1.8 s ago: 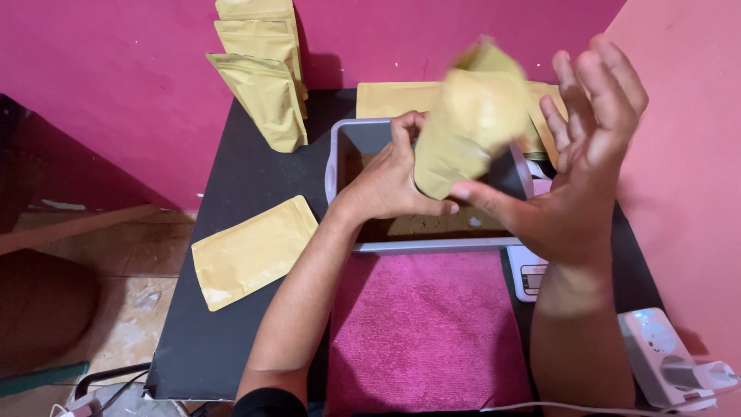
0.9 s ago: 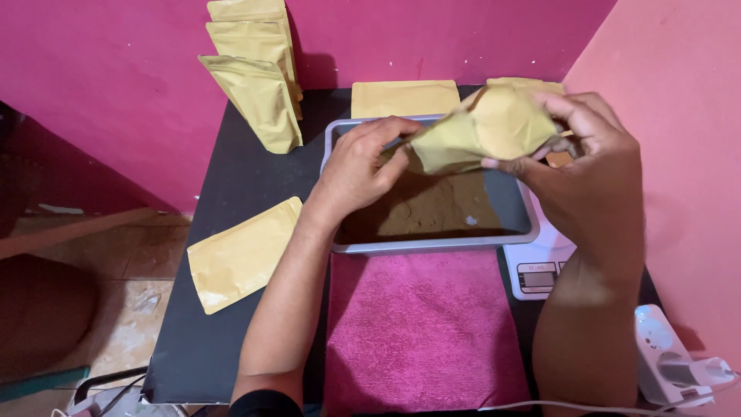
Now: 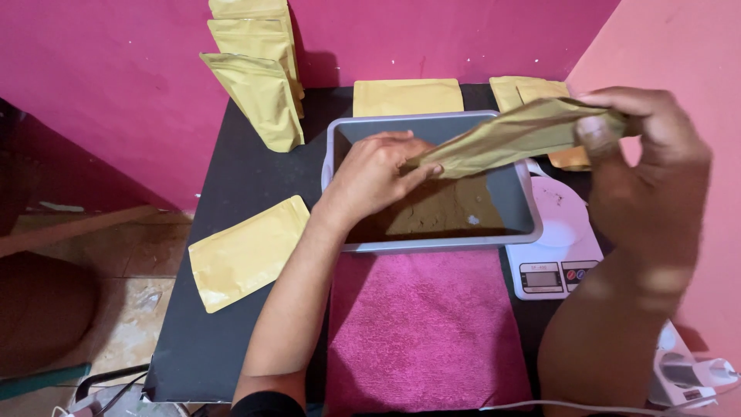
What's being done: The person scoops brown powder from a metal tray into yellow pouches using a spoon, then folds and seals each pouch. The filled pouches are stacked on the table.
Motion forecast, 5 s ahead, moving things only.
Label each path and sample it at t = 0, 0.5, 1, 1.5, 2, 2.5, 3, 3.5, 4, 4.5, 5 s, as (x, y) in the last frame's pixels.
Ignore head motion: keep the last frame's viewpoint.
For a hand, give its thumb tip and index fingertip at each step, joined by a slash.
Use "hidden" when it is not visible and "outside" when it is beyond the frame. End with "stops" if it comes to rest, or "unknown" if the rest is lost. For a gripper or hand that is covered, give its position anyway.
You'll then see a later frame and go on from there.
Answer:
yellow zip pouch: (509, 136) (644, 66) (566, 108) stops
yellow zip pouch: (261, 100) (261, 100) (261, 100) (261, 100) (261, 100) (261, 100) (263, 100) (425, 233) (438, 190) (437, 208) (435, 201)
left hand: (440, 167)/(434, 157) (400, 151)/(374, 78) (270, 84)/(217, 57) (349, 194)/(317, 150) (322, 215)/(310, 181) (300, 89)/(187, 74) (293, 115)/(213, 48) (477, 291)/(380, 136) (394, 202)/(391, 190) (394, 220)/(394, 210) (404, 227)/(408, 221)
right hand: (586, 123)/(588, 100) (729, 84)/(708, 69) (688, 108)/(731, 41) (651, 109)/(681, 46) (654, 110)/(692, 48) (630, 111)/(672, 48) (579, 125)/(616, 62) (446, 342)/(444, 141) (436, 252)/(442, 120) (430, 255)/(441, 129) (431, 246)/(442, 127)

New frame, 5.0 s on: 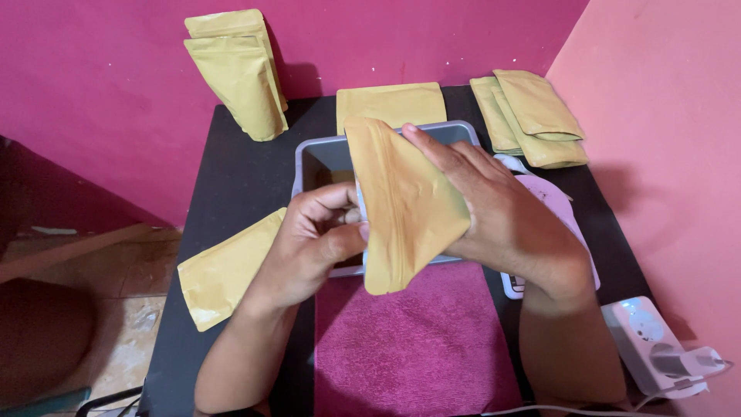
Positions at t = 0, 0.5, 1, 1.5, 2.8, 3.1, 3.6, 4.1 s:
yellow zip pouch: (405, 203) (371, 305) (383, 277) (436, 261) (313, 206) (314, 208) (333, 204) (327, 207)
left hand: (377, 230)/(382, 224) (360, 278)/(361, 301) (352, 240)/(349, 273) (362, 369)/(441, 198) (268, 258)/(279, 188) (274, 266)/(281, 196) (288, 267)/(298, 195) (286, 270)/(298, 198)
right hand: (409, 247)/(410, 129) (421, 356)/(395, 218) (422, 324)/(423, 317) (471, 251)/(493, 245) (449, 207)/(444, 168) (449, 205)/(445, 167) (448, 208)/(444, 168) (438, 213)/(434, 172)

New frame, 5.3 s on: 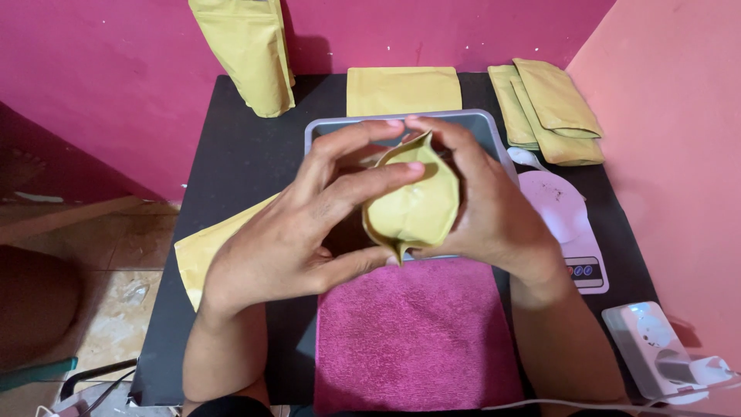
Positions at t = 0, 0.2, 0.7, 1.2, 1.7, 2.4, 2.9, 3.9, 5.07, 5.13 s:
yellow zip pouch: (413, 197) (427, 173) (447, 112) (445, 123) (451, 129) (430, 140) (419, 157) (493, 129) (571, 91) (551, 104)
left hand: (399, 254)/(416, 170) (406, 239)/(411, 145) (395, 167)/(378, 145) (383, 140)/(379, 134) (404, 147)/(393, 149) (382, 142)/(373, 134) (372, 130)/(367, 125) (401, 167)/(403, 156) (289, 148)/(197, 35) (285, 143)/(193, 33)
right hand: (394, 253)/(417, 121) (410, 240)/(443, 110) (419, 190)/(487, 82) (485, 149)/(491, 152) (487, 158)/(496, 161) (467, 150)/(473, 141) (453, 165)/(471, 119) (569, 105)/(581, 91) (659, 95)/(685, 73) (664, 117)/(710, 67)

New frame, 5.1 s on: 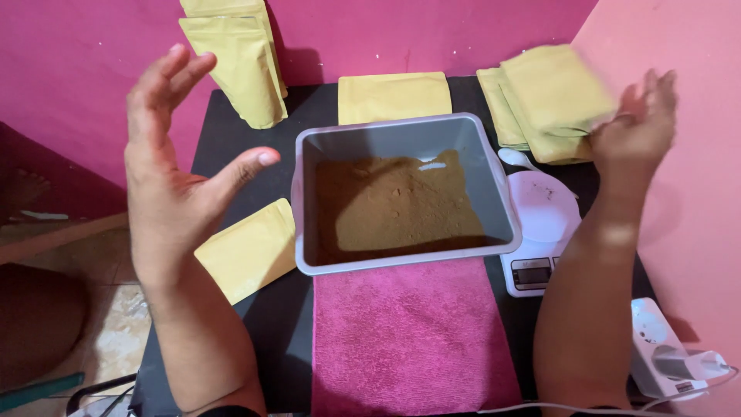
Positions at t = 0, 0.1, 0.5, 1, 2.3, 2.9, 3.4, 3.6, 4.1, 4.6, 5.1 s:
yellow zip pouch: (558, 90) (537, 101) stops
yellow zip pouch: (239, 71) (239, 71) (239, 71) (239, 71) (424, 171) (432, 205) (404, 212) (390, 229) (363, 304) (390, 253) (393, 175)
left hand: (277, 158)/(180, 53) (272, 153)/(177, 52) outside (326, 196)/(354, 193) (440, 145)/(407, 164) (387, 164)/(417, 140) (366, 208)/(408, 173) (354, 220)/(349, 230) (375, 271)/(348, 291) (369, 201)/(370, 216) (347, 241)/(372, 149)
right hand: (648, 91)/(673, 67) (654, 112)/(696, 61) (653, 83)/(669, 47) unknown

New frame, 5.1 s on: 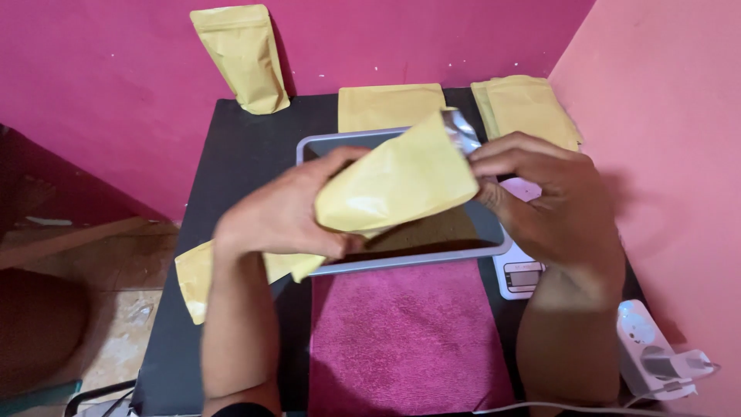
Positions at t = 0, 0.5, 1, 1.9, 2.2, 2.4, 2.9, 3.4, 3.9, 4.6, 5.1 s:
yellow zip pouch: (394, 185) (330, 177) (326, 149) (368, 122) (366, 116) (366, 115) (365, 116) (366, 116) (403, 120) (411, 132) (418, 136)
left hand: (349, 250)/(374, 161) (293, 167)/(351, 135) (328, 158)/(396, 134) (376, 163)/(426, 133) (352, 146)/(424, 125) (363, 144)/(424, 121) (361, 147)/(426, 123) (370, 156)/(428, 124) (397, 160)/(472, 144) (402, 146)/(493, 137) (331, 132)/(394, 43)
right hand: (469, 177)/(470, 171) (520, 153)/(544, 114) (517, 158)/(537, 120) (510, 162)/(528, 122) (507, 163)/(526, 124) (506, 165)/(525, 124) (506, 166)/(524, 127) (507, 165)/(523, 158) (456, 182)/(469, 186) (445, 186)/(452, 174) (464, 163)/(458, 167)

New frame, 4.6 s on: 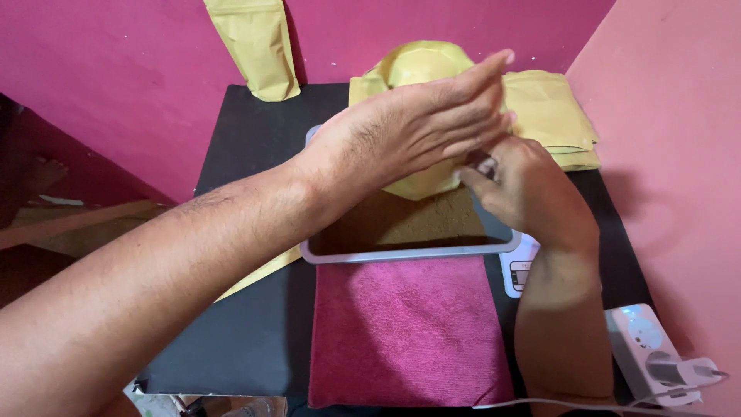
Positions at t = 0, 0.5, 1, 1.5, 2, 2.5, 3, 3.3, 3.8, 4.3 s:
yellow zip pouch: (425, 116) (432, 121) (418, 120) (428, 129) (427, 134) (479, 135) (594, 77) (585, 98) stops
yellow zip pouch: (256, 46) (256, 46) (256, 46) (256, 46) (256, 46) (256, 46) (256, 46) (256, 46) (274, 39) (284, 47)
left hand: (415, 130)/(509, 124) (344, 113)/(414, 19) (364, 108)/(347, 76) (382, 116)/(382, 114) (382, 128)/(378, 107) (408, 158)/(404, 146) (342, 130)/(308, 60) (314, 111)/(275, 64) (284, 38)/(239, 34) (260, 26)/(256, 37)
right hand: (456, 174)/(464, 163) (477, 151)/(470, 155) (472, 153)/(465, 157) (493, 108)/(498, 116) (510, 100)/(522, 103) (526, 123)/(540, 97) (648, 98)/(652, 74) (627, 134)/(643, 67) (627, 112)/(673, 46) (626, 120)/(683, 55)

